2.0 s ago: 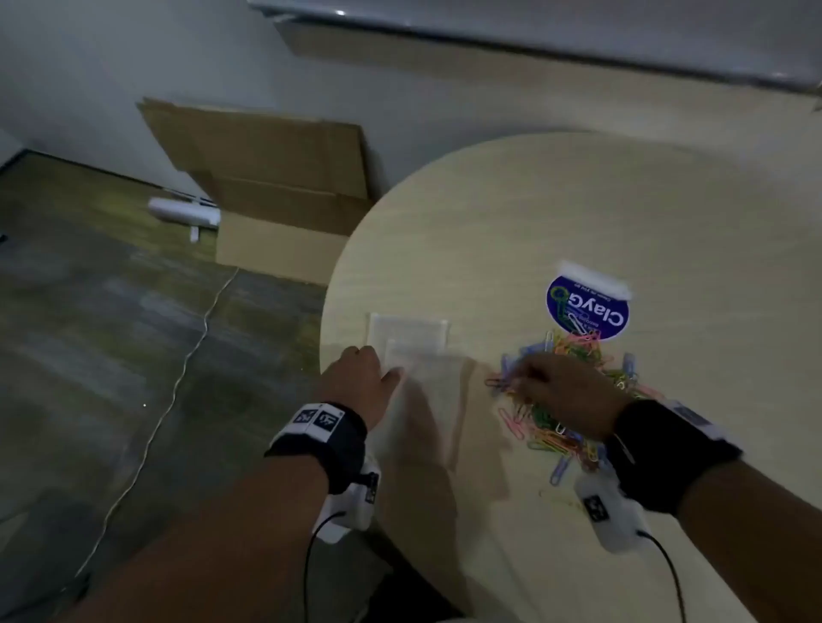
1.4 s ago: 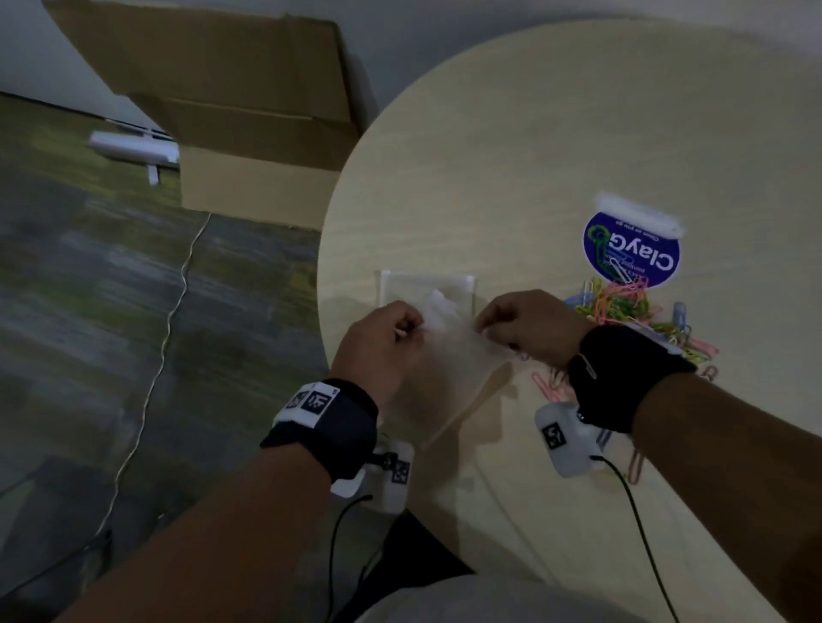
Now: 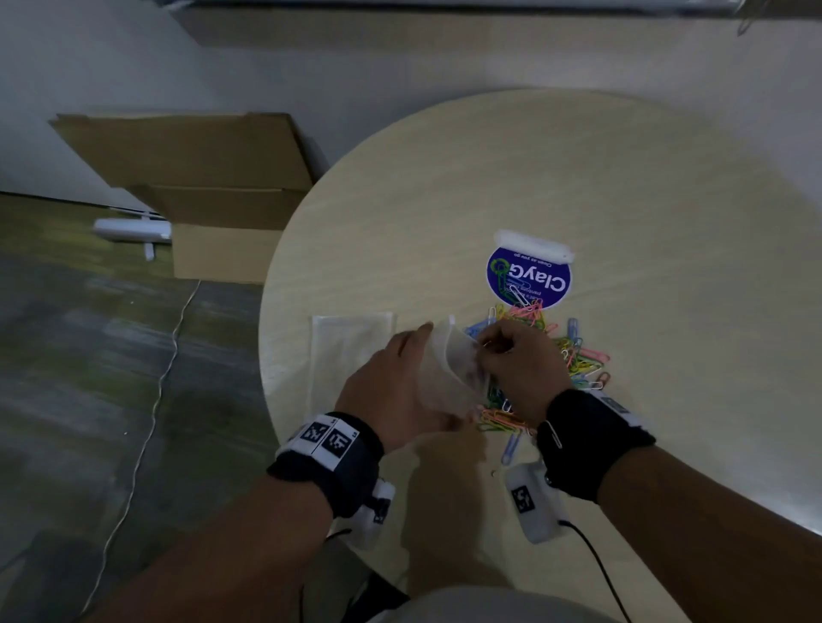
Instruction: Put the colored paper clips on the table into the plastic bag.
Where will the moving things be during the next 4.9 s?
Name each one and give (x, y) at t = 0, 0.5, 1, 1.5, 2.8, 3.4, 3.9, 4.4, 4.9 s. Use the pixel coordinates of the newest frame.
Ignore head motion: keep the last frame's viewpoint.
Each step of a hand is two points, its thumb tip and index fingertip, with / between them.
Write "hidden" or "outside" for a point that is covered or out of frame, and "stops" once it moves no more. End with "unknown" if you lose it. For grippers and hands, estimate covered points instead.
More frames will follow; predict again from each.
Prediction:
translucent plastic bag: (450, 370) (440, 356) (442, 364) (450, 361) (454, 361) (456, 358) (436, 366) (433, 371) (430, 378)
pile of colored paper clips: (533, 366) (533, 366) (524, 379) (536, 383) (523, 375) (515, 382) (522, 382) (518, 374) (519, 371)
left hand: (468, 423)/(430, 322) (458, 396)/(422, 320) (457, 406)/(422, 330) (467, 401)/(431, 329) (466, 380)/(434, 327) (444, 349)/(416, 371) (440, 405)/(411, 341) (435, 412)/(417, 350) (432, 419)/(412, 356)
right hand: (479, 354)/(477, 353) (570, 346)/(606, 348) (547, 378)/(589, 357) (574, 358)/(564, 332) (493, 359)/(495, 371) (487, 352)/(500, 373) (536, 417)/(562, 378) (557, 439)/(557, 389) (527, 450)/(565, 403)

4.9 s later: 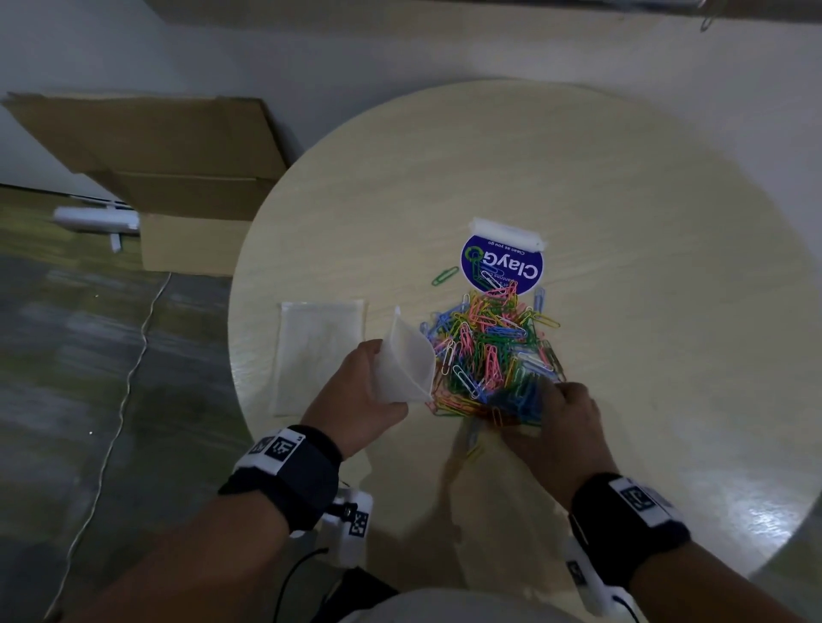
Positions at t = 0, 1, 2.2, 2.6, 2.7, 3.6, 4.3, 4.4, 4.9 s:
translucent plastic bag: (403, 364) (421, 356) (440, 355) (425, 352) (427, 351) (392, 357) (392, 359) (396, 359) (395, 369)
pile of colored paper clips: (492, 356) (488, 357) (484, 366) (479, 374) (479, 374) (487, 360) (488, 356) (486, 354) (479, 354)
left hand: (405, 404)/(386, 342) (430, 397)/(397, 335) (424, 410)/(417, 320) (425, 314)/(400, 352) (415, 332)/(388, 360) (398, 393)/(385, 348) (401, 396)/(386, 346) (403, 396)/(388, 347) (398, 406)/(388, 360)
right hand: (500, 434)/(537, 388) (509, 355)/(508, 334) (475, 349)/(471, 352) (444, 321)/(438, 328) (452, 321)/(450, 335) (475, 486)/(442, 467) (566, 482)/(570, 459) (535, 444)/(526, 425) (484, 430)/(521, 367)

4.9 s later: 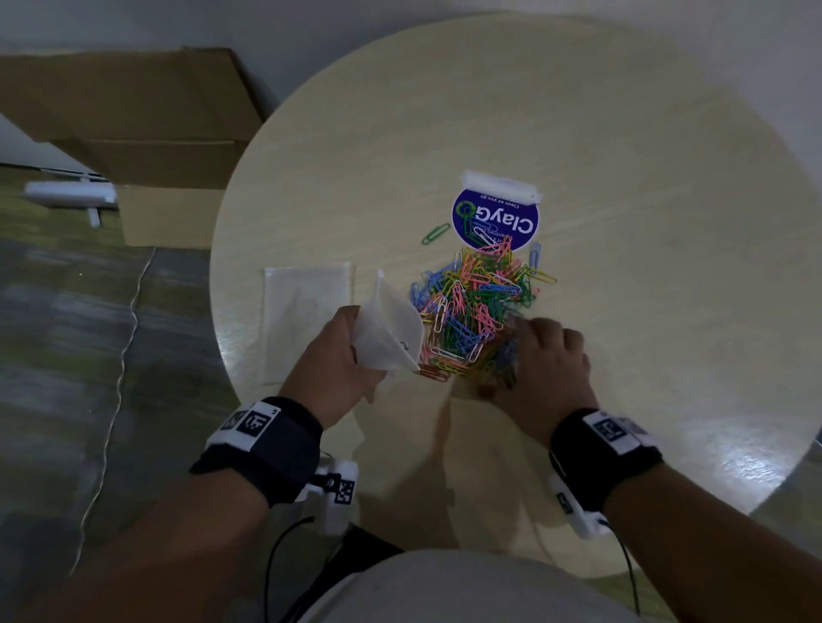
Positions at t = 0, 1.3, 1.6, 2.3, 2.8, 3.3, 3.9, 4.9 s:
translucent plastic bag: (385, 331) (407, 320) (409, 323) (396, 323) (397, 327) (401, 331) (403, 331) (396, 339)
pile of colored paper clips: (473, 312) (464, 333) (459, 342) (474, 321) (471, 317) (474, 319) (450, 346) (469, 334)
left hand: (389, 369)/(377, 322) (411, 352)/(393, 310) (406, 357)/(395, 322) (403, 354)/(384, 312) (405, 356)/(383, 312) (406, 357)/(386, 312) (412, 364)/(392, 332) (403, 367)/(376, 315)
right hand: (479, 389)/(516, 325) (442, 297)/(458, 311) (425, 279)/(442, 300) (512, 395)/(505, 392) (491, 391)/(489, 362) (515, 362)/(513, 359) (422, 282)/(419, 290) (483, 302)/(524, 293)

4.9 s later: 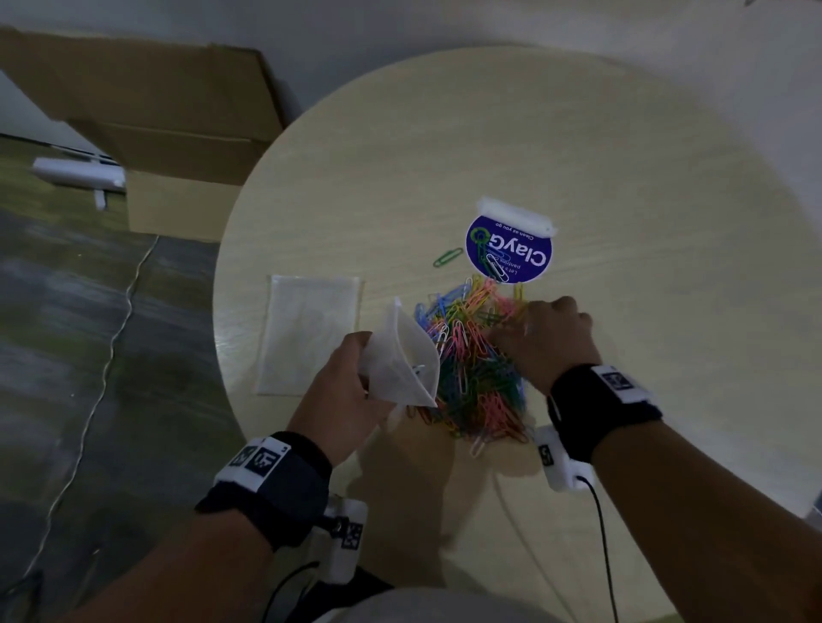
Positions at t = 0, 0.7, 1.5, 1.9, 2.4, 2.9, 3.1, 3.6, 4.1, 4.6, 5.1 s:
translucent plastic bag: (401, 362) (404, 356) (412, 345) (405, 350) (402, 351) (403, 351) (404, 350) (403, 346) (401, 354) (401, 353) (392, 349)
pile of colored paper clips: (473, 362) (475, 362) (460, 378) (478, 363) (475, 362) (476, 360) (480, 360) (458, 381) (474, 361) (476, 358) (469, 371)
left hand: (405, 392)/(383, 336) (411, 381)/(386, 330) (412, 375)/(400, 340) (411, 378)/(389, 334) (406, 381)/(384, 335) (404, 378)/(384, 331) (406, 377)/(385, 331) (408, 381)/(392, 341) (404, 389)/(383, 333) (404, 380)/(383, 330) (395, 376)/(373, 327)
right hand: (491, 332)/(532, 326) (507, 331)/(507, 333) (431, 328)/(439, 339) (555, 354)/(577, 344) (498, 377)/(547, 359) (509, 368)/(513, 373) (530, 351)/(529, 349) (416, 337)/(427, 332) (509, 273)/(537, 281) (500, 278)/(498, 275) (463, 322)/(461, 296)

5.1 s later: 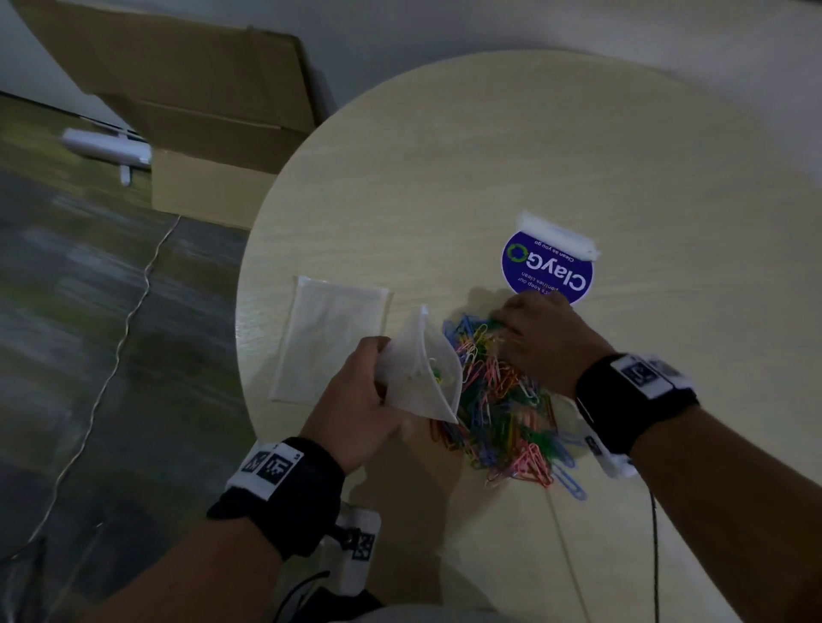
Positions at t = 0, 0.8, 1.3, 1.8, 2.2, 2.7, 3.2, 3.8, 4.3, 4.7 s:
translucent plastic bag: (420, 370) (430, 364) (435, 361) (431, 368) (431, 367) (437, 364) (440, 360) (437, 366) stops
pile of colored paper clips: (498, 399) (513, 404) (497, 429) (510, 405) (499, 401) (517, 412) (490, 427) (487, 440) stops
left hand: (421, 399)/(402, 345) (433, 394)/(408, 339) (438, 397)/(421, 352) (433, 398)/(413, 351) (435, 395)/(414, 351) (443, 396)/(419, 351) (441, 397)/(419, 346) (428, 409)/(411, 342) (417, 349)/(404, 383) (421, 351)/(416, 382)
right hand: (495, 345)/(493, 316) (540, 319)/(545, 317) (463, 363)/(457, 346) (564, 372)/(581, 354) (526, 387)/(536, 364) (559, 354)/(565, 337) (475, 328)/(485, 311) (472, 369)/(478, 379) (467, 371)/(472, 377) (462, 340)/(440, 336)

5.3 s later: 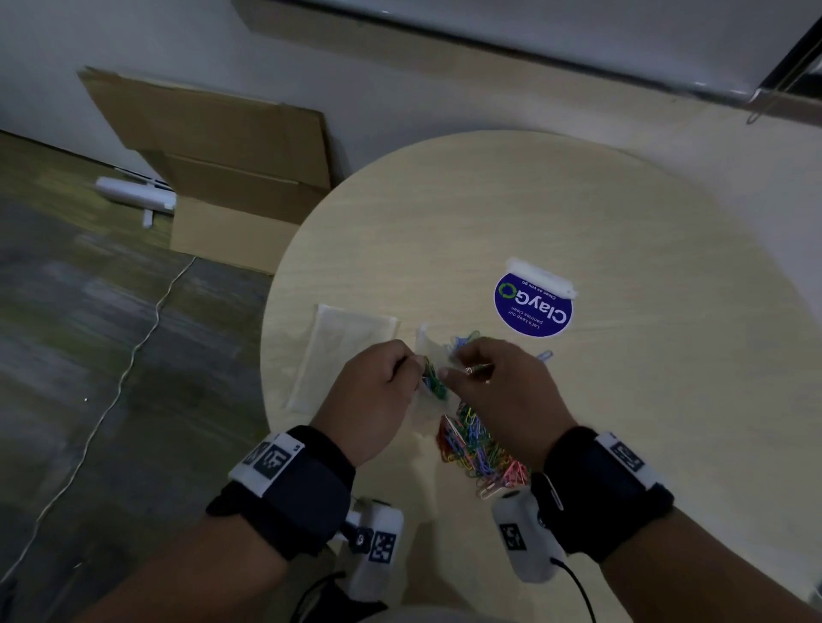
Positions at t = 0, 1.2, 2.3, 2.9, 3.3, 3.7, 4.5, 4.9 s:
translucent plastic bag: (433, 379) (425, 394) (434, 385) (431, 385) stops
pile of colored paper clips: (479, 434) (483, 411) (497, 421) (491, 416) (477, 411) (481, 414) (476, 431) (492, 421)
left hand: (421, 353)/(412, 384) (436, 431)/(411, 368) (433, 421)/(409, 364) (435, 425)/(409, 366) (429, 428)/(404, 364) (430, 427)/(404, 363) (433, 425)/(407, 372) (428, 430)/(400, 363)
right hand: (444, 369)/(452, 365) (481, 398)/(519, 383) (509, 362)/(515, 373) (512, 336)/(510, 326) (474, 376)/(506, 364) (500, 387)/(501, 372) (451, 375)/(443, 355) (535, 450)/(557, 433)

